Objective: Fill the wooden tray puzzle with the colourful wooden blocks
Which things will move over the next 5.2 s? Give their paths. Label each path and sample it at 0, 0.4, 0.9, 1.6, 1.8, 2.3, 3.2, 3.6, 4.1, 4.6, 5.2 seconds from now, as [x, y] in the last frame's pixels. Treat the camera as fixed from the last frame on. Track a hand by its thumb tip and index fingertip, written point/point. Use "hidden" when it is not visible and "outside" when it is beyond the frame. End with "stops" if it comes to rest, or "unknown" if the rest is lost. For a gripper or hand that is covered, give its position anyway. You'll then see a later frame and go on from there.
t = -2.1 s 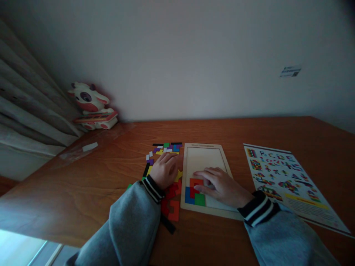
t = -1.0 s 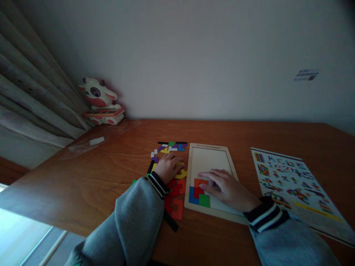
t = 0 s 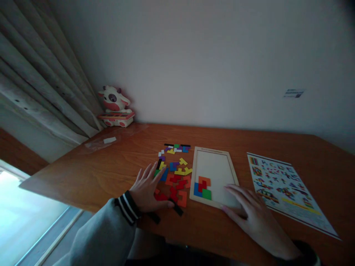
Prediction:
orange wooden block: [182, 198] [182, 198] [182, 198] [182, 198] [182, 198] [182, 198] [182, 198] [182, 198] [182, 198] [182, 198] [185, 186]
left hand: [170, 204]/[167, 168] [172, 189]/[167, 169] [174, 198]/[174, 174] [176, 167]/[173, 163] [178, 174]/[179, 162] [190, 202]/[189, 186] [183, 194]/[191, 185] [184, 196]/[192, 184] [187, 196]/[193, 184] [183, 193]/[193, 184] [183, 192]/[191, 181]
right hand: [225, 207]/[224, 188] [228, 207]/[225, 190] [227, 205]/[225, 189] [205, 167]/[205, 168] [204, 172]/[203, 172] [203, 176]/[200, 178] [215, 177]/[212, 177] [208, 175]/[205, 175] [207, 171]/[203, 171] [198, 177]/[195, 178] [197, 179]/[193, 181]

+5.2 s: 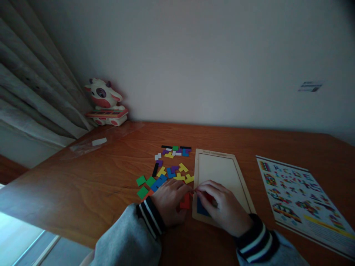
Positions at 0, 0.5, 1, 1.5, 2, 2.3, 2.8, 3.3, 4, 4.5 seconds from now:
orange wooden block: [185, 202] [186, 198] [186, 188] [190, 182] [188, 186] [188, 187] [185, 183] [190, 186] [191, 181] [216, 174]
left hand: [183, 209]/[193, 194] [190, 208]/[190, 191] [187, 202]/[194, 194] [189, 197]/[193, 187] [187, 196]/[190, 185] [184, 199]/[185, 184] [179, 195]/[184, 184] [182, 196]/[186, 185] [179, 192]/[185, 187] [186, 191]/[192, 190]
right hand: [200, 193]/[196, 196] [200, 194]/[196, 194] [217, 188]/[219, 173] [226, 190]/[226, 177] [201, 191]/[198, 183] [189, 192]/[189, 181] [191, 187]/[187, 183] [191, 189]/[189, 181] [198, 187]/[190, 176] [220, 178]/[216, 174]

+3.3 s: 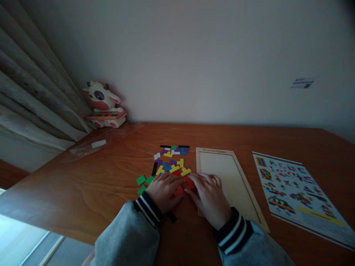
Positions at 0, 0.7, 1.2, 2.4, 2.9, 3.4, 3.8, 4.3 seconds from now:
orange wooden block: [189, 183] [190, 179] [213, 170] [241, 188] [227, 195] [222, 207] stops
left hand: [181, 193]/[185, 182] [178, 189]/[184, 184] [185, 188]/[190, 187] [198, 197]/[208, 192] [197, 190]/[201, 184] [198, 191]/[202, 183] [200, 193]/[204, 187] [201, 200]/[213, 194]
right hand: [190, 186]/[188, 178] [196, 184]/[188, 174] [217, 174]/[213, 171] [242, 191]/[243, 193] [226, 196]/[218, 192] [225, 206]/[220, 206] [222, 201]/[219, 203] [214, 191]/[207, 188]

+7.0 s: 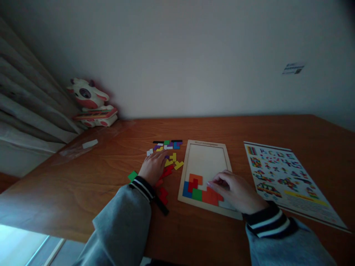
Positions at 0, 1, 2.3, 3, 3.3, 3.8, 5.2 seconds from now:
purple wooden block: hidden [194, 173] [201, 182] [205, 188] stops
left hand: [165, 160]/[169, 154] [193, 177]/[191, 170] [200, 207]/[203, 192] [200, 207]/[202, 194] [200, 207]/[201, 194] [200, 208]/[201, 194] [180, 168]/[182, 164]
right hand: [209, 183]/[213, 188] [199, 181]/[199, 177] [204, 184]/[204, 182] [210, 182]/[208, 183] [211, 193]/[215, 191] [210, 194]/[214, 190] [210, 186]/[217, 191]

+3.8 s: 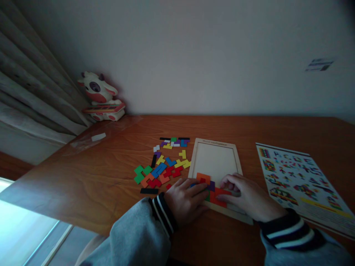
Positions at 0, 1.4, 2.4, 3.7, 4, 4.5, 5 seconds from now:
yellow wooden block: [186, 163] [189, 166] [194, 155] hidden hidden hidden hidden
left hand: [208, 208]/[209, 194] [187, 166]/[189, 162] [187, 166]/[190, 164] [190, 162]/[191, 158] [190, 165]/[190, 162] [187, 164]/[189, 162] [179, 162]/[185, 155]
right hand: [218, 195]/[222, 190] [219, 186]/[225, 192] [224, 186]/[230, 192] [226, 185]/[233, 192] [225, 185]/[232, 193] [227, 187]/[232, 193] [219, 188]/[225, 193]

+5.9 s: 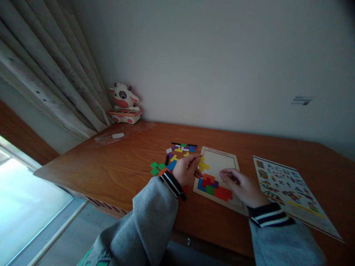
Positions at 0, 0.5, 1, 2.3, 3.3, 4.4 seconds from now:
yellow wooden block: [204, 166] [224, 176] [236, 188] [234, 202] hidden [237, 199]
yellow wooden block: [202, 159] [216, 173] hidden hidden [218, 178] [246, 176]
left hand: [202, 159]/[204, 157] [214, 176]/[217, 175] [208, 189]/[210, 188] [213, 192]/[215, 192] [221, 182]/[215, 182] [233, 218]/[234, 203]
right hand: [221, 175]/[220, 175] [230, 179]/[229, 180] [240, 190]/[238, 188] [231, 193]/[239, 192] [224, 182]/[218, 181] [250, 174]/[244, 171]

